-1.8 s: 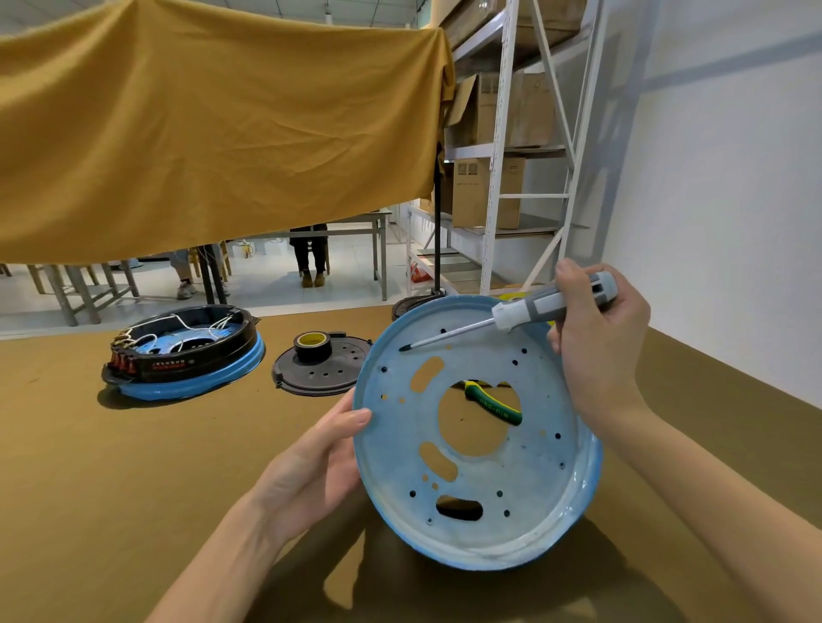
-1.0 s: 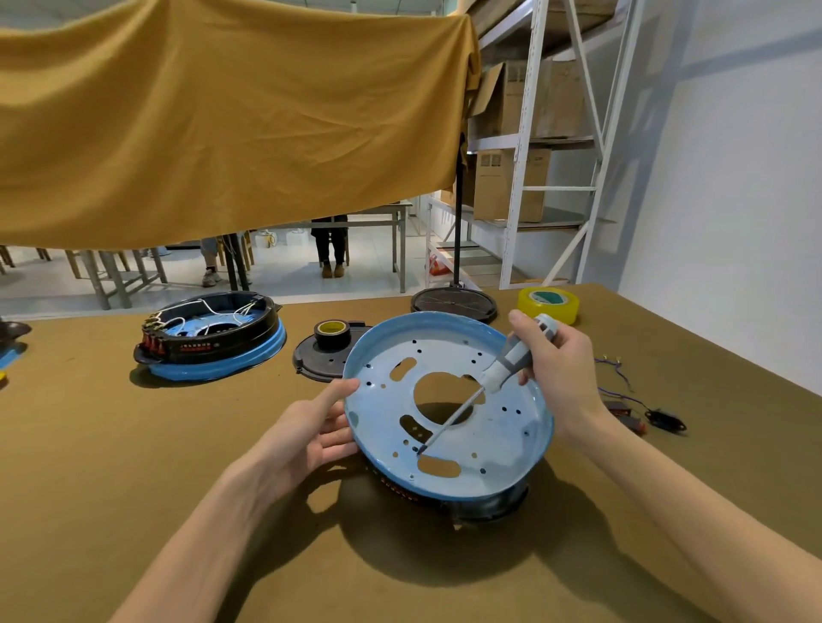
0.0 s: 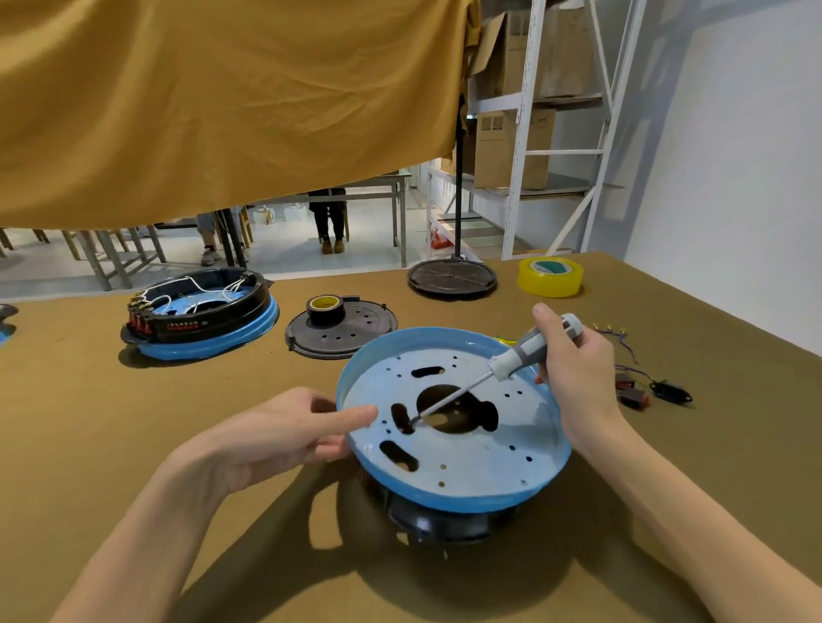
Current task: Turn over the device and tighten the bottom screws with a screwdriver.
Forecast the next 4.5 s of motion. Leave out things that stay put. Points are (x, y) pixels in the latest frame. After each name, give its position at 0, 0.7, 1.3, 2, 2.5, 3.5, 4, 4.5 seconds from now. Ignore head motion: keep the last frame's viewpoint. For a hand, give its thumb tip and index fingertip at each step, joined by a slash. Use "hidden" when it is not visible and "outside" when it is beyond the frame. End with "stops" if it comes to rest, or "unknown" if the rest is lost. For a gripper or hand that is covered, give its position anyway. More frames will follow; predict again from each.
round blue and black device: (453, 426) (472, 390) (459, 334) (460, 416) (420, 329) (461, 406) stops
gray and white screwdriver: (516, 357) (549, 338) (589, 351) (603, 416) (601, 367) (478, 327) (469, 323) (462, 317)
left hand: (383, 418)/(361, 410) (389, 377)/(378, 382) (453, 400)/(426, 293) (501, 515)/(488, 413) (431, 338)/(378, 282) (356, 327)/(392, 351) (356, 329)/(392, 356) (356, 330)/(392, 359)
right hand: (539, 303)/(528, 338) (598, 294)/(572, 325) (629, 305)/(611, 333) (628, 364)/(610, 389) (643, 333)/(606, 361) (508, 297)/(505, 303) (495, 287)/(494, 294) (493, 279)/(491, 286)

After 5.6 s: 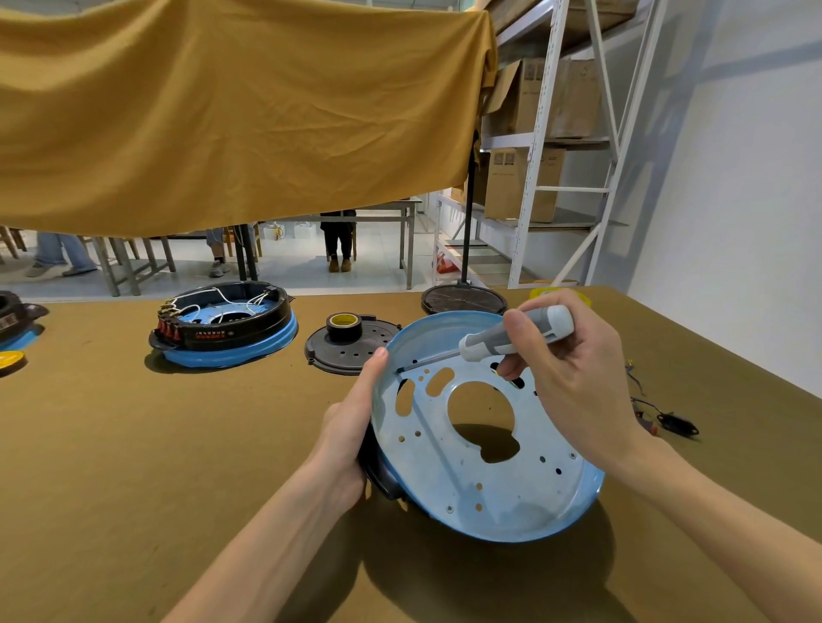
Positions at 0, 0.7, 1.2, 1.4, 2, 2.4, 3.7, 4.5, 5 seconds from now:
round blue and black device: (485, 426) (535, 489) (558, 496) (557, 496) (556, 486) stops
gray and white screwdriver: (488, 343) (419, 324) (452, 322) (448, 344) (460, 344) (462, 344) (458, 336) (464, 337) (469, 341)
left hand: (389, 350)/(415, 385) (421, 402)/(394, 460) (443, 429)/(441, 475) (444, 443)/(441, 487) (446, 437)/(441, 480) (445, 435)/(439, 480) (449, 424)/(445, 474) stops
right hand: (511, 317)/(513, 317) (391, 284)/(429, 300) (423, 287)/(452, 287) (420, 313)/(440, 304) (451, 332)/(432, 318) (436, 329)/(442, 313) (439, 324)/(436, 301) (428, 312)/(458, 306) (435, 304)/(469, 297)

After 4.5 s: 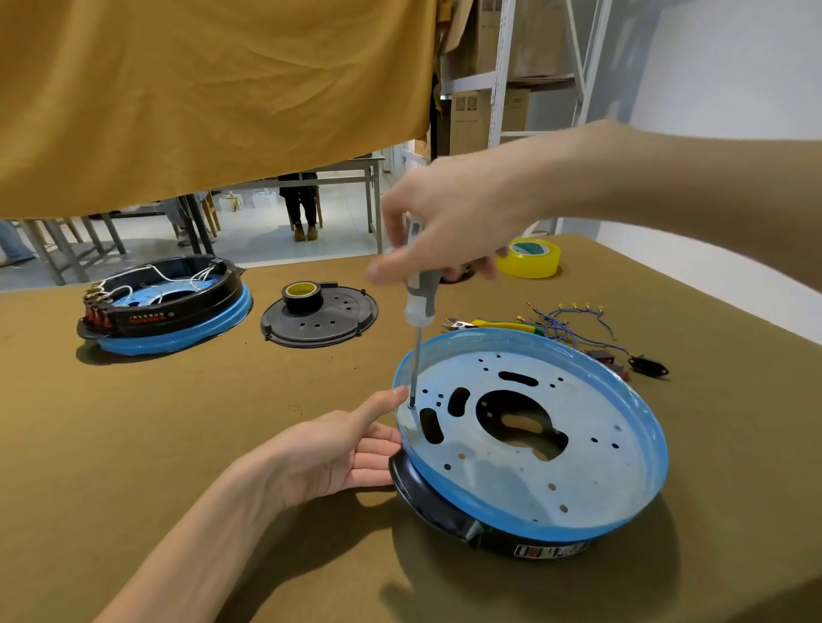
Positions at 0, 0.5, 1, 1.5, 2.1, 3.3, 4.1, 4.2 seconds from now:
right hand: (377, 270)/(413, 260) (386, 260)/(426, 250) (386, 274)/(411, 267) (405, 298)/(385, 266) (373, 262)/(429, 257) (372, 266)/(395, 257) (369, 258)/(402, 256) (403, 287)/(380, 261)

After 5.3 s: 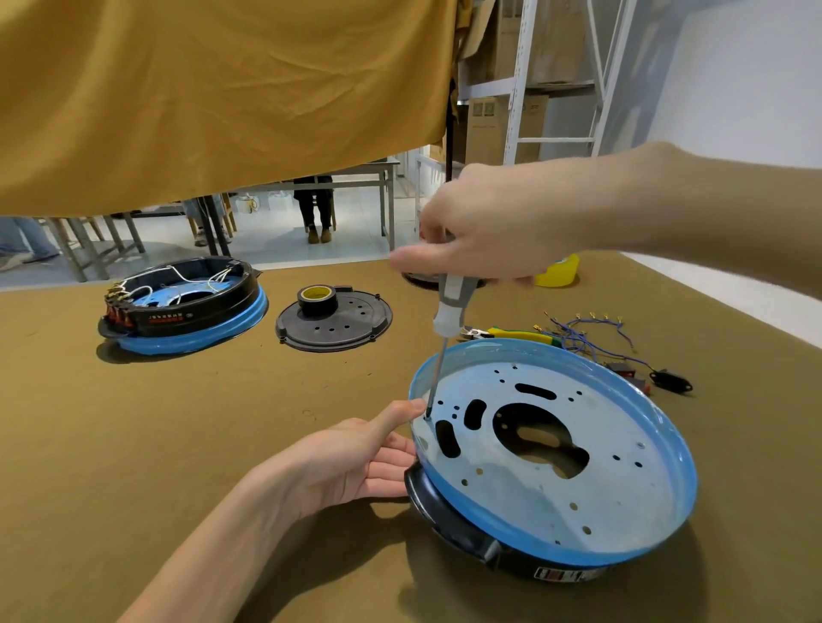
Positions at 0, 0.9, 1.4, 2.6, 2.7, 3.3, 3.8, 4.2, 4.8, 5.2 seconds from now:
round blue and black device: (551, 457) (550, 458) (550, 457) (549, 457) (550, 458) (546, 458) (548, 454) (544, 451) (438, 393) (431, 382)
gray and white screwdriver: (451, 308) (443, 309) (450, 311) (449, 312) (454, 311) (483, 318) (503, 318) (567, 338) (605, 372) (589, 396)
left hand: (430, 406)/(430, 453) (431, 408)/(429, 453) (431, 408)/(430, 454) (430, 406)/(429, 453) (431, 408)/(429, 452) (431, 410)/(428, 454) (433, 406)/(430, 447) (430, 399)/(430, 432) (348, 362)/(350, 403) (344, 356)/(342, 394)
right hand: (399, 271)/(455, 271) (382, 260)/(446, 264) (401, 275)/(432, 272) (412, 294)/(419, 280) (444, 314)/(417, 284) (425, 298)/(479, 295) (474, 321)/(475, 302) (562, 322)/(545, 337) (597, 382)/(612, 373) (569, 394)/(584, 389)

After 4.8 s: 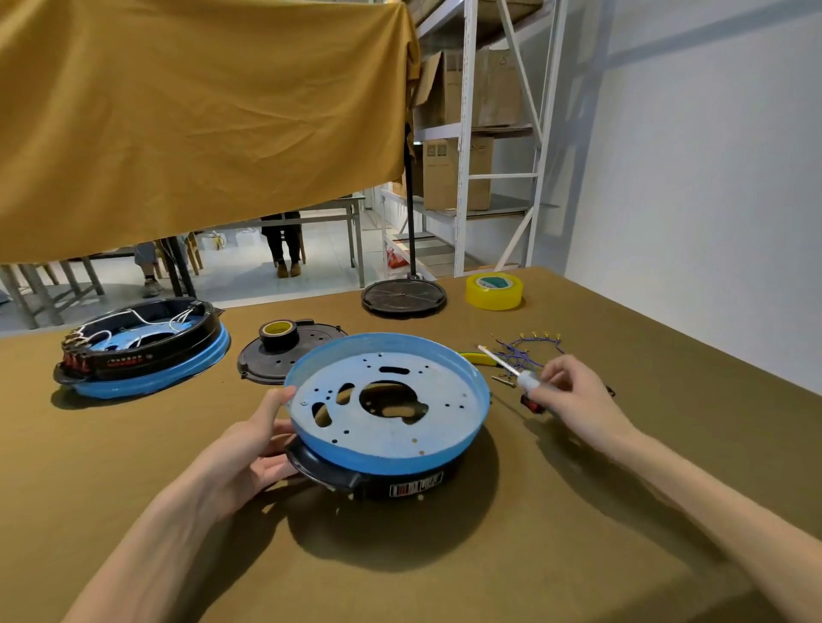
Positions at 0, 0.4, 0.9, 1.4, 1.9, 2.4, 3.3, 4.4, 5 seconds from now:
round blue and black device: (388, 414) (381, 404) (404, 402) (428, 409) (432, 414) (433, 415) (432, 411) (438, 401) (440, 398)
gray and white screwdriver: (530, 384) (520, 407) (526, 412) stops
left hand: (302, 390)/(306, 430) (297, 385)/(298, 422) (322, 393)/(324, 424) (339, 395)/(337, 429) (343, 398)/(341, 433) (346, 399)/(344, 435) (337, 395)/(347, 432) (347, 418)/(357, 409) (355, 413)/(368, 407)
right hand: (530, 394)/(541, 385) (508, 407)/(520, 402) (326, 377)/(329, 371) (325, 394)/(324, 397) (331, 401)/(336, 405) (341, 404)/(332, 399) (337, 394)/(331, 399) (344, 433)/(372, 410) (358, 417)/(381, 411)

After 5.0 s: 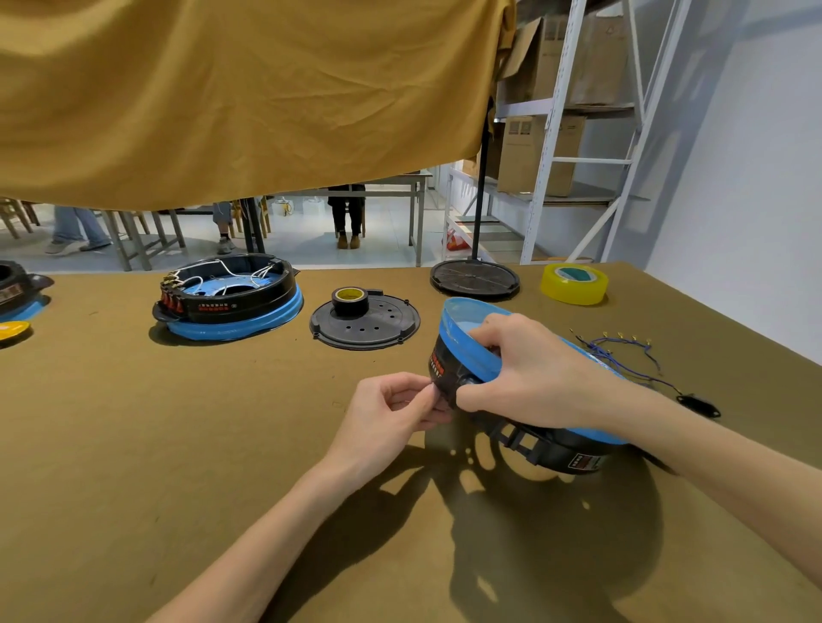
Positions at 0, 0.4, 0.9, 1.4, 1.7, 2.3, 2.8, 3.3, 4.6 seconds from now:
round blue and black device: (533, 388) (538, 392) (527, 418) (515, 416) (508, 417) (453, 399) (457, 400) (482, 387) (506, 391)
small metal fastener: hidden (394, 352) (442, 366) (592, 324) (589, 341) (584, 372) hidden hidden hidden
left hand: (433, 390)/(447, 385) (393, 356)/(404, 377) (433, 377)/(445, 358) (426, 382)/(416, 364) (414, 382)/(429, 408) (367, 369)/(381, 378) (371, 369)/(387, 376) (392, 353)/(400, 370) (409, 373)/(427, 386)
right hand: (447, 394)/(474, 392) (446, 414)/(471, 403) (449, 360)/(442, 352) (596, 325)/(592, 323) (613, 373)/(609, 373) (592, 371)/(585, 370) (520, 323)/(513, 325) (429, 369)/(425, 364) (427, 369)/(446, 376)

